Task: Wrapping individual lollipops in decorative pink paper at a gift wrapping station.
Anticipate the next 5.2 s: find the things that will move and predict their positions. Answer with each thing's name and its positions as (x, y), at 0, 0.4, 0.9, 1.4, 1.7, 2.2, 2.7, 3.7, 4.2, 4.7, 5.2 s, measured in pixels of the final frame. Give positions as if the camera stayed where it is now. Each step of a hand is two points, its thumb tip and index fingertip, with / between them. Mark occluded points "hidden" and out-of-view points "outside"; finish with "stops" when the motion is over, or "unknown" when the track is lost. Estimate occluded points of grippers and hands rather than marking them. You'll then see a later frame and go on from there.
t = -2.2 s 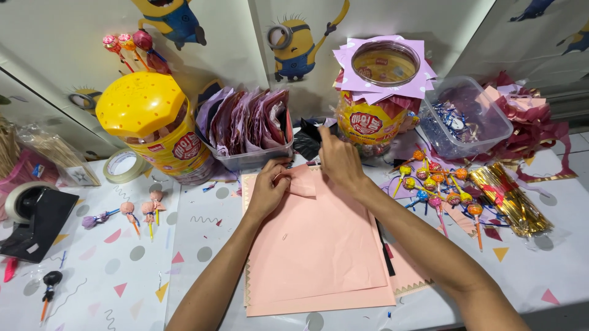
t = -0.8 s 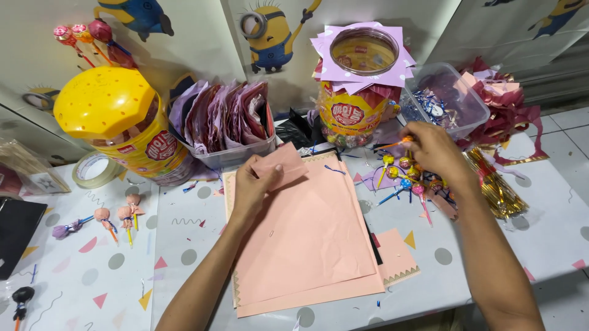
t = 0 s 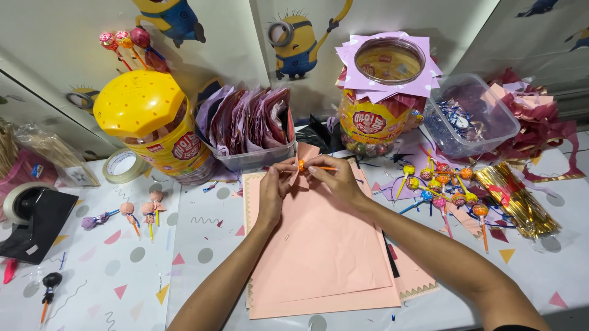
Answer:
small pink paper square: (302, 164) (298, 166) (297, 166) (298, 169) (298, 170) (298, 172) (302, 172) (308, 169) (308, 176) (304, 171) (297, 198)
orange lollipop with orange stick: (304, 165) (306, 167) (301, 170) (300, 170) (301, 171) (301, 173) hidden hidden hidden hidden (297, 199)
left hand: (270, 166)/(293, 169) (300, 174)/(297, 159) (293, 171)/(287, 152) (293, 171)/(284, 165) (298, 173)/(285, 158) (297, 174)/(287, 156) (300, 176)/(286, 153) (296, 172)/(299, 160) (313, 193)/(315, 168) (316, 186)/(311, 180) (324, 191)/(316, 204)
right hand: (308, 168)/(304, 165) (310, 173)/(308, 169) (312, 171)/(307, 170) (315, 171)/(309, 167) (315, 171)/(311, 165) (312, 173)/(309, 166) (308, 179)/(306, 173) (313, 168)/(313, 168) (310, 180)/(309, 178) (309, 182)/(306, 179) (299, 203)/(306, 200)

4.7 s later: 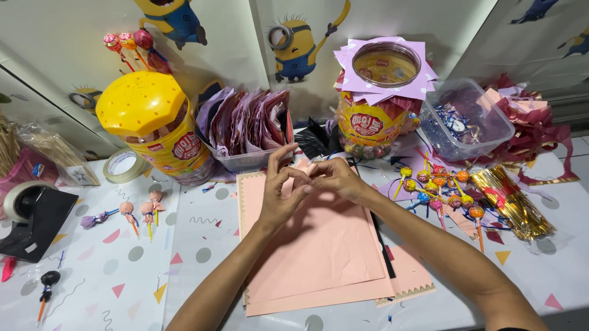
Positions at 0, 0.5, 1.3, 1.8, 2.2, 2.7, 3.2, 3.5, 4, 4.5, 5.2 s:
small pink paper square: (302, 172) (294, 198) (302, 184) (310, 174) (309, 173) (311, 172) (311, 172) (308, 172) (315, 173) (312, 177) (307, 171)
orange lollipop with orange stick: hidden (294, 198) hidden hidden (309, 173) (311, 172) (311, 172) (308, 172) (315, 173) (312, 177) (307, 171)
left hand: (313, 185)/(308, 180) (322, 191)/(313, 204) (303, 194)/(297, 150) (313, 181)/(311, 177) (303, 177)/(301, 173) (310, 178)/(307, 173) (310, 177)/(306, 174) (304, 174)/(302, 171) (314, 180)/(310, 176) (306, 180)/(304, 178) (300, 171)/(300, 177)
right hand: (307, 183)/(304, 180) (297, 203)/(304, 200) (297, 191)/(296, 181) (311, 173)/(314, 169) (307, 177)/(304, 158) (311, 172)/(308, 166) (309, 171)/(306, 166) (306, 170)/(302, 164) (313, 166)/(317, 173) (328, 173)/(329, 179) (437, 114)/(432, 96)

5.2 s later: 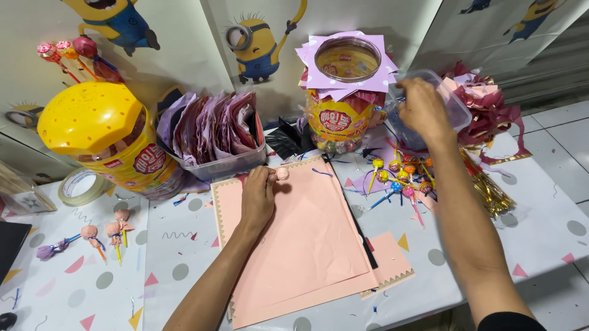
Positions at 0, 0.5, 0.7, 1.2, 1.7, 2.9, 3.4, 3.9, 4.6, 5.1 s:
crumpled pink paper piece: (428, 201) (403, 188) (391, 182) (357, 165) (320, 185) stops
clear plastic tub of twist ties: (434, 109) (428, 107) (428, 107) (428, 107) (430, 106) (402, 116) stops
bunch of colorful lollipops: (403, 175) (403, 175) (403, 175) (403, 175) (403, 175) (403, 175) (397, 178) (398, 185) (375, 188) (363, 186)
right hand: (402, 105)/(396, 88) (368, 131)/(370, 121) (379, 145)/(378, 141) (359, 174)/(360, 152) (392, 122)/(398, 103) (407, 164)/(412, 170) (404, 165)/(400, 163) (450, 194)/(441, 179) (420, 171)/(422, 158) (380, 168)/(369, 157)

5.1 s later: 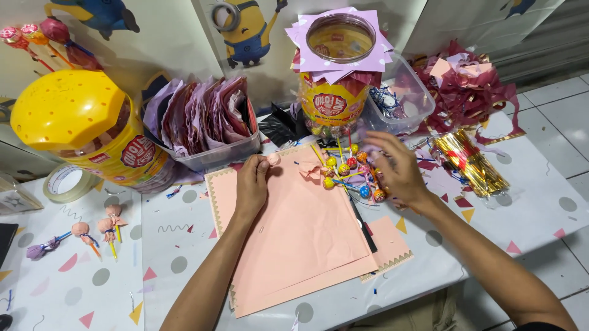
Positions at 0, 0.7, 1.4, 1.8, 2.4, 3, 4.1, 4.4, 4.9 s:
small pink paper square: (273, 159) (287, 173) (249, 153) (269, 154) (264, 160) (259, 155) (280, 164) (279, 162) (276, 159)
orange lollipop with orange stick: (273, 159) (287, 173) (249, 153) (269, 154) (264, 160) (259, 155) (280, 164) (279, 162) (276, 159)
silver twist tie: hidden hidden hidden hidden (452, 47) hidden (270, 162) (263, 157) (258, 157)
left hand: (265, 159)/(268, 167) (282, 171)/(281, 176) (242, 156)/(240, 157) (262, 155)/(261, 156) (254, 162)/(260, 171) (252, 157)/(261, 164) (273, 165)/(275, 157) (272, 164)/(272, 156) (268, 160)/(268, 161)
right hand: (374, 153)/(363, 142) (378, 110)/(374, 96) (381, 109)/(380, 104) (381, 96)/(383, 97) (429, 42)/(432, 27) (286, 177)/(286, 187) (280, 167)/(284, 172) (282, 168)/(286, 173) (275, 170)/(277, 175)

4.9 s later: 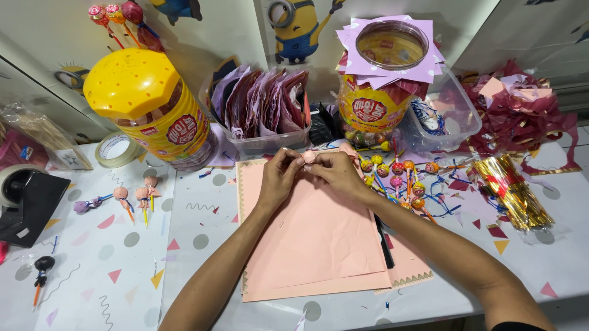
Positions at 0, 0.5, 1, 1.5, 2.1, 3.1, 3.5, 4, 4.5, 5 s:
small pink paper square: (309, 157) (312, 152) (312, 150) (310, 154) (315, 176) (307, 168) (307, 167) (311, 172) (310, 168) (296, 166)
orange lollipop with orange stick: (309, 157) (312, 152) (312, 150) (309, 160) (314, 167) (309, 162) (309, 161) (311, 167) (312, 163) (299, 166)
silver twist tie: (293, 154) (298, 157) (304, 159) (310, 162) hidden (320, 153) (313, 163) (313, 170) (311, 165) (308, 165)
left hand: (302, 157)/(301, 159) (308, 167)/(308, 163) (310, 166)/(309, 162) (311, 165)/(304, 141) (307, 169)/(319, 179) (308, 165)/(308, 160) (309, 166)/(306, 157) (317, 176)/(313, 169) (312, 170)/(312, 166) (307, 166)/(296, 148)
right hand: (307, 168)/(308, 173) (313, 164)/(308, 167) (311, 159)/(307, 164) (316, 163)/(312, 164) (318, 167)/(316, 171) (329, 149)/(316, 161) (313, 169)/(312, 161) (317, 163)/(319, 167) (312, 167)/(311, 167) (320, 161)/(319, 159)

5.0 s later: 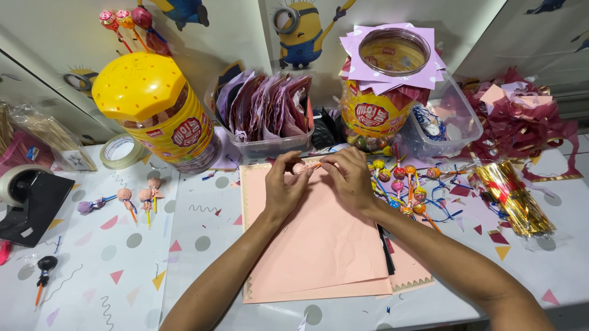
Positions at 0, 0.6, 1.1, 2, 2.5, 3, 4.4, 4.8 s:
small pink paper square: (299, 169) (287, 165) (294, 163) (161, 190) stops
orange lollipop with orange stick: (302, 169) (291, 165) (297, 163) (162, 191) stops
crumpled pink paper piece: (352, 156) (352, 156) (352, 156) (352, 156) (352, 156) (361, 166) (324, 174) (311, 153)
left hand: (310, 169)/(299, 151) (302, 163)/(292, 153) (308, 167)/(302, 159) (161, 198)/(150, 188) (287, 205)/(281, 181) (309, 194)/(313, 167) (305, 162)/(299, 143) (299, 162)/(291, 150)
right hand: (323, 164)/(321, 162) (322, 166)/(322, 163) (322, 168)/(322, 173) (310, 183)/(308, 183) (312, 192)/(304, 190) (359, 167)/(352, 158) (327, 157)/(327, 162) (374, 165)/(372, 161)

